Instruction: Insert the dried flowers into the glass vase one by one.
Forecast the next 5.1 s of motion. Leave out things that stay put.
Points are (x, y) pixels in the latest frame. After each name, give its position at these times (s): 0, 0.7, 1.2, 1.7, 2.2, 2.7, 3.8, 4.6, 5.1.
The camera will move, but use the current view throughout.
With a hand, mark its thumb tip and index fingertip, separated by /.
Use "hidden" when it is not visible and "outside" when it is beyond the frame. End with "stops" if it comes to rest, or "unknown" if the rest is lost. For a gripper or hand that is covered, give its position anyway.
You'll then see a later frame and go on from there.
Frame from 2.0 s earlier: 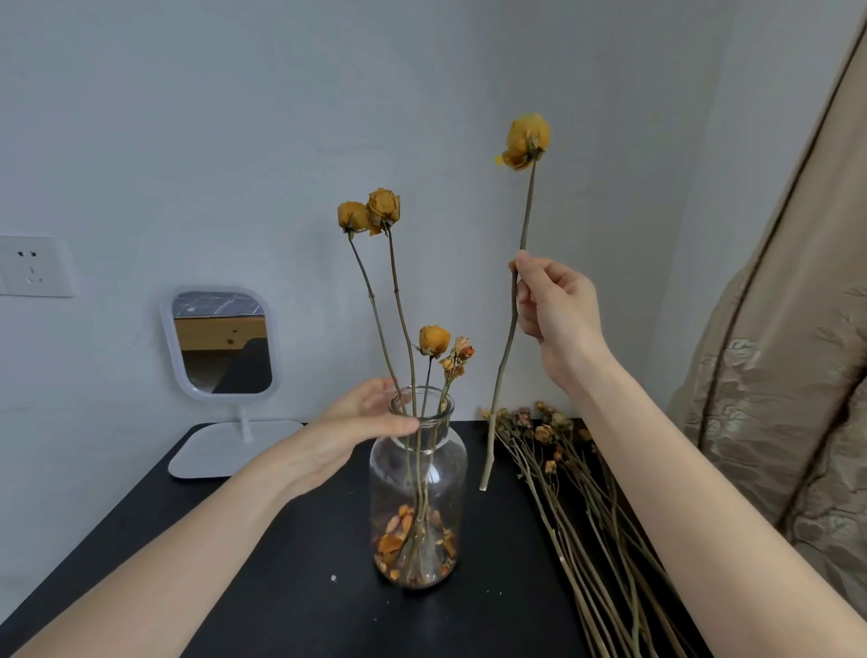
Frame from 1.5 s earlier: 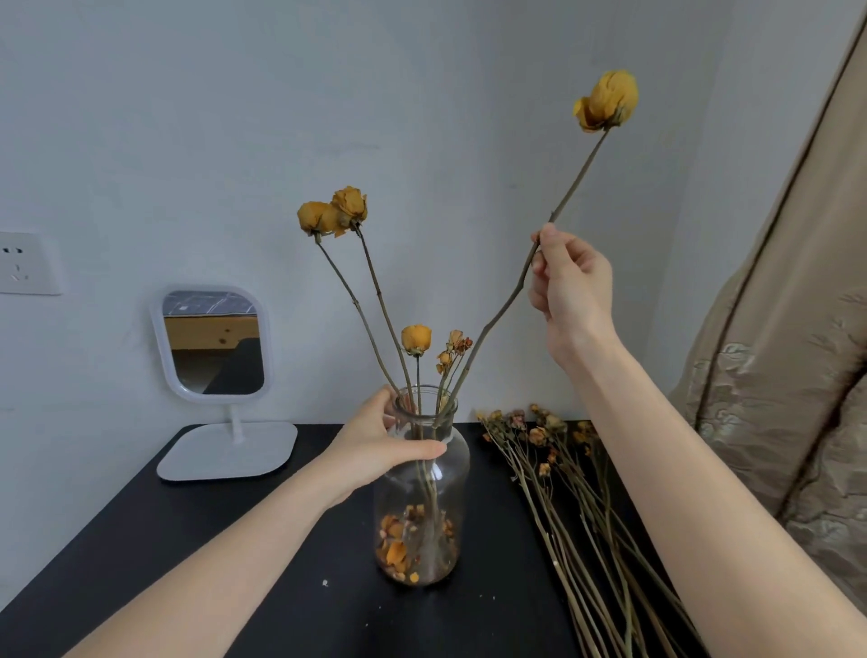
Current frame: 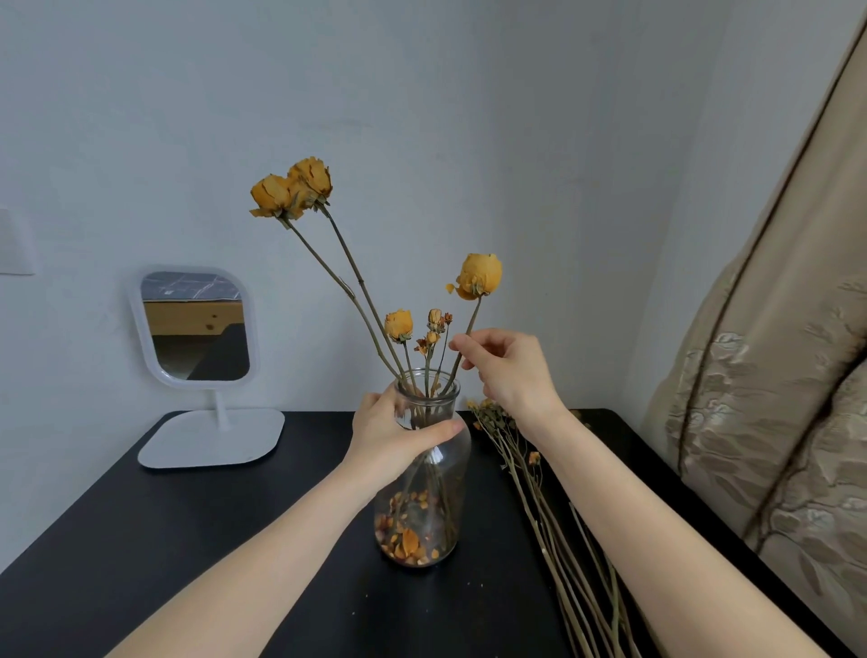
pale yellow dried spray with green leaves and thick stem: hidden hidden (541, 538) (535, 535) (537, 531) (540, 527) (529, 532) (534, 517) (543, 513)
left hand: (464, 421)/(436, 390) (459, 499)/(434, 475) (538, 499)/(518, 497) (522, 489)/(514, 502) (523, 474)/(517, 486) (536, 472)/(538, 485) (526, 478)/(526, 484) (526, 455)/(531, 463) (538, 457)/(544, 464)
right hand: (456, 332)/(452, 353) (488, 372)/(486, 372) (615, 485)/(610, 490) (585, 488)/(609, 506) (597, 487)/(613, 502) (587, 477)/(601, 493) (539, 472)/(550, 486) (554, 465)/(558, 476) (573, 444)/(574, 465)

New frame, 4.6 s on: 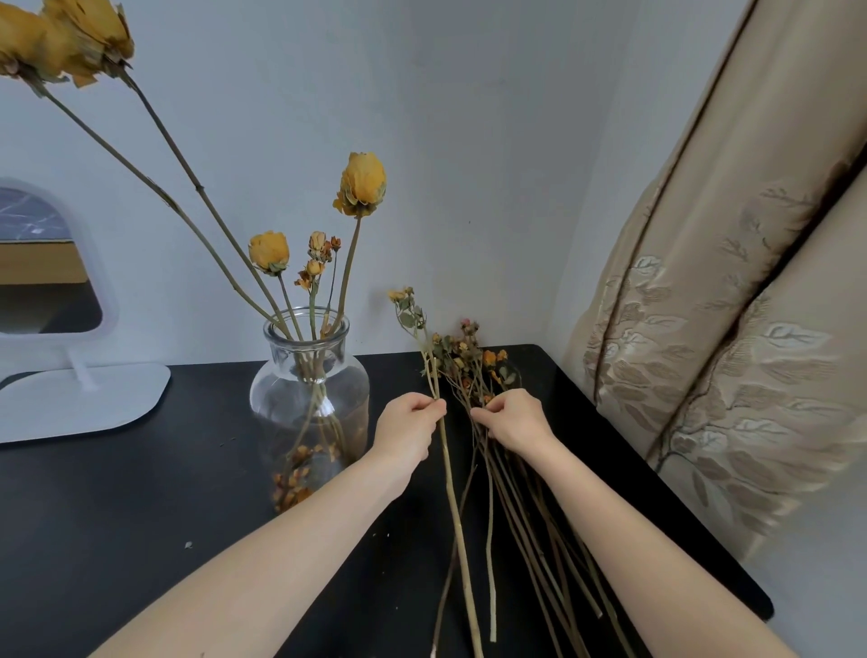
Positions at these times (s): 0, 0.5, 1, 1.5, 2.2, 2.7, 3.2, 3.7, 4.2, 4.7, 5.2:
pale yellow dried spray with green leaves and thick stem: (447, 461) (455, 456) (453, 460) (454, 463) (489, 375) (286, 51) outside (268, 162) (265, 258) (257, 266) (257, 266)
dried pink rosebud spray: hidden hidden (514, 446) (518, 453) (562, 369) (489, 250) (438, 235) (443, 250) (440, 262) (474, 112) (490, 33)
left hand: (441, 398)/(446, 406) (452, 399)/(459, 406) (450, 407)/(456, 413) (451, 411)/(457, 417) (487, 333)/(500, 347) (290, 62)/(317, 85) outside (267, 163)/(275, 171) (266, 203)/(278, 225) (252, 339)/(229, 319) (346, 365)/(317, 319)
right hand: (473, 405)/(478, 415) (492, 382)/(492, 404) (492, 384)/(492, 404) (490, 401)/(490, 405) (544, 303)/(529, 310) (507, 177)/(496, 186) (453, 154)/(437, 160) (458, 174)/(444, 181) (454, 191)/(442, 198) (485, 91)/(471, 94) (493, 34)/(479, 28)

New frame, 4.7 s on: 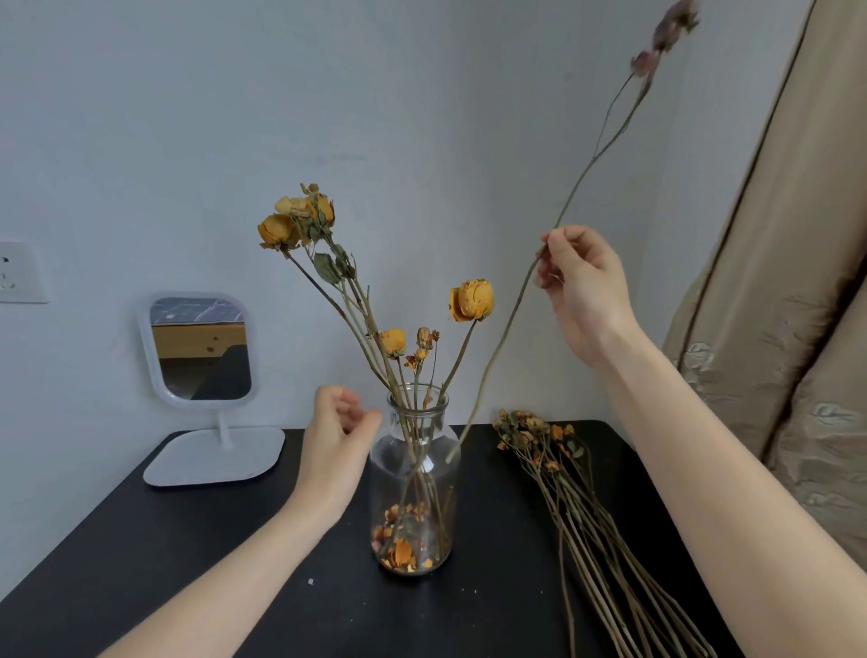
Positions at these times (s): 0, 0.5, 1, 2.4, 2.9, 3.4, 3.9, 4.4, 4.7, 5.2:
dried pink rosebud spray: (545, 247) (556, 201) (498, 274) (457, 370) stops
branched leafy spray of cream rosebuds: hidden hidden hidden hidden hidden hidden hidden (563, 538) (571, 525) (563, 556)
short dried stem with small red-orange rose: hidden hidden hidden hidden hidden hidden hidden (574, 518) (588, 519) (596, 538)
left hand: (378, 407)/(363, 392) (445, 430)/(421, 393) (448, 428)/(420, 392) (448, 421)/(417, 387) (467, 506)/(467, 466) (542, 487)/(542, 497) (549, 478)/(545, 490) (545, 480)/(535, 484) (549, 464)/(536, 471) (530, 495)/(521, 501)
right hand: (553, 236)/(544, 241) (558, 205)/(550, 206) (495, 271)/(488, 281) (457, 347)/(450, 360) (539, 421)/(534, 415) (596, 488)/(591, 494) (552, 482)/(562, 509) (570, 476)/(568, 494) (585, 464)/(586, 484) (593, 475)/(595, 491)

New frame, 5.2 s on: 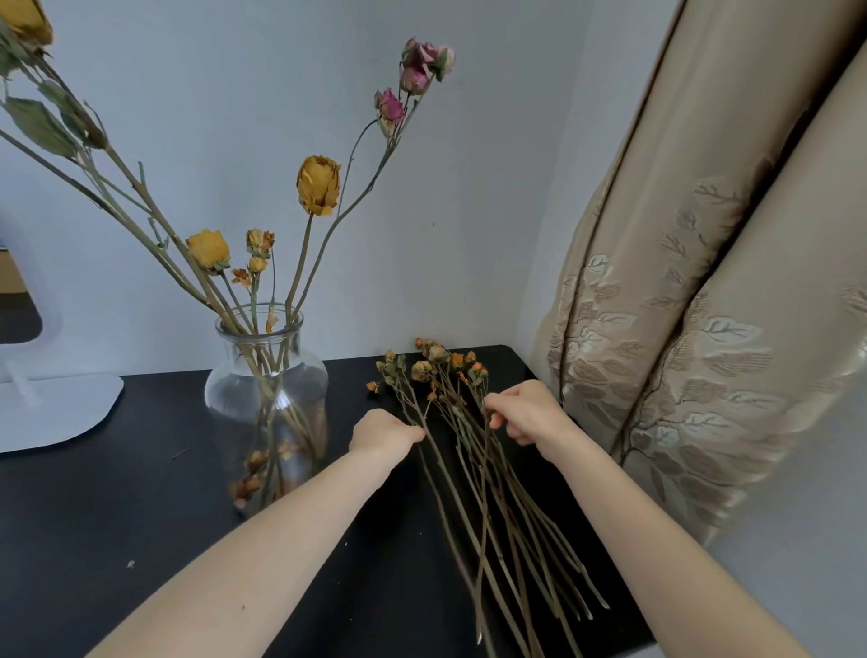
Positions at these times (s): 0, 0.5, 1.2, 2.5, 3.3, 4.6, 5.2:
branched leafy spray of cream rosebuds: (452, 488) (457, 498) (447, 458) outside (120, 55) (255, 260) (255, 260)
short dried stem with small red-orange rose: (485, 468) (517, 478) (511, 479) (403, 336) (389, 346) (429, 197) (378, 206)
left hand: (420, 430)/(412, 436) (452, 437)/(432, 456) (435, 378)/(433, 412) outside (151, 80)/(193, 96) (269, 383)/(222, 307) (310, 357)/(272, 323)
right hand: (486, 404)/(486, 422) (519, 396)/(517, 407) (511, 393)/(506, 406) (445, 235)/(431, 247) (422, 248)/(408, 256) (510, 112)/(493, 107) (431, 123)/(411, 124)

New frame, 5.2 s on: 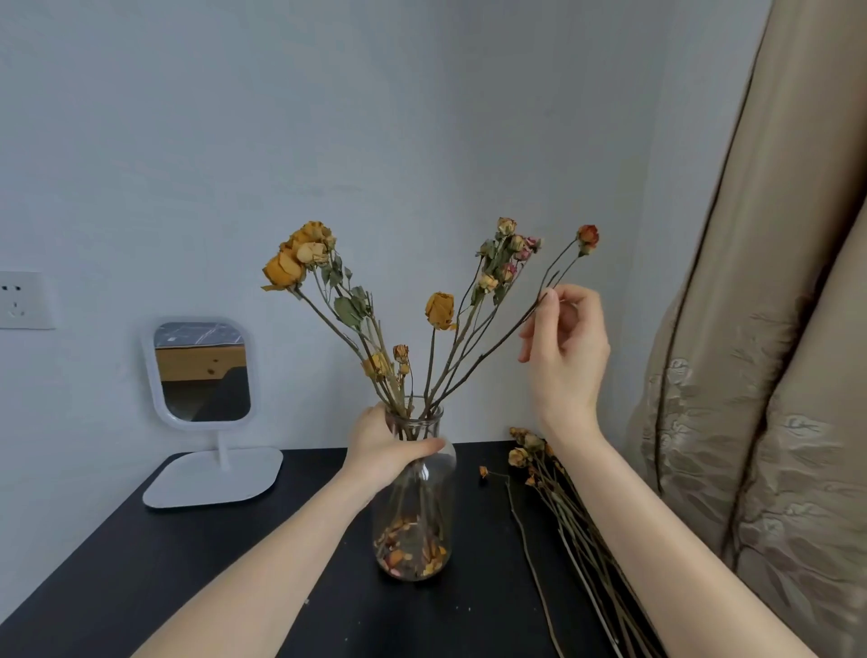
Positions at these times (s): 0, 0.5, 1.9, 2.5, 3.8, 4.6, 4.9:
short dried stem with small red-orange rose: (509, 335) (471, 353) (425, 424) (421, 432) (416, 437) stops
left hand: (444, 439)/(415, 412) (445, 437)/(406, 410) (446, 436)/(409, 413) (431, 438)/(408, 406) (523, 525)/(519, 538) (512, 516)/(512, 540) (510, 498)/(512, 523)
right hand: (549, 290)/(541, 296) (511, 293)/(507, 308) (438, 378)/(434, 381) (430, 380)/(433, 388) (595, 531)/(598, 540) (567, 536)/(575, 539) (571, 501)/(572, 515)

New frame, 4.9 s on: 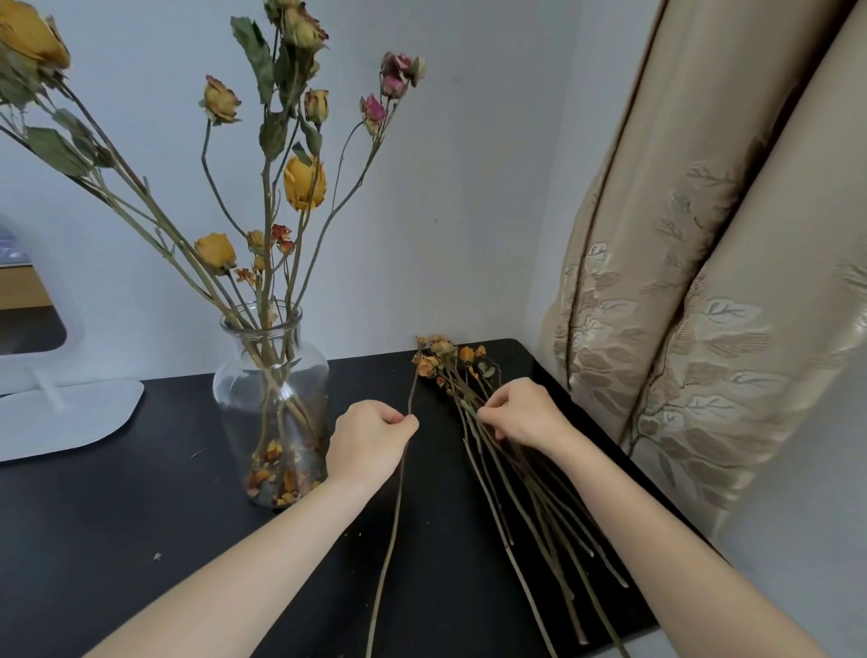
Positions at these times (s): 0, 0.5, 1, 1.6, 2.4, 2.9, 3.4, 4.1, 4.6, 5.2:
long dried stem with bent-necked orange flower: (398, 502) (421, 446) (377, 398) outside outside (181, 230) (236, 293) stops
thin dried stem with one tiny yellow bud: (490, 448) (496, 381) (484, 368) (402, 341) (383, 323) (396, 322) (397, 322) (450, 158) (296, 231) (270, 307)
left hand: (410, 412)/(410, 439) (442, 336)/(445, 345) (373, 312)/(379, 314) outside outside (154, 188)/(164, 195) (215, 240)/(219, 248) (300, 363)/(262, 318) (299, 349)/(265, 315) (305, 341)/(246, 311)
right hand: (477, 409)/(477, 422) (490, 334)/(488, 352) (480, 319)/(478, 338) (401, 291)/(400, 308) (386, 277)/(381, 284) (399, 280)/(394, 284) (403, 280)/(396, 286) (443, 158)/(429, 162) (302, 224)/(292, 230) (262, 267)/(275, 267)

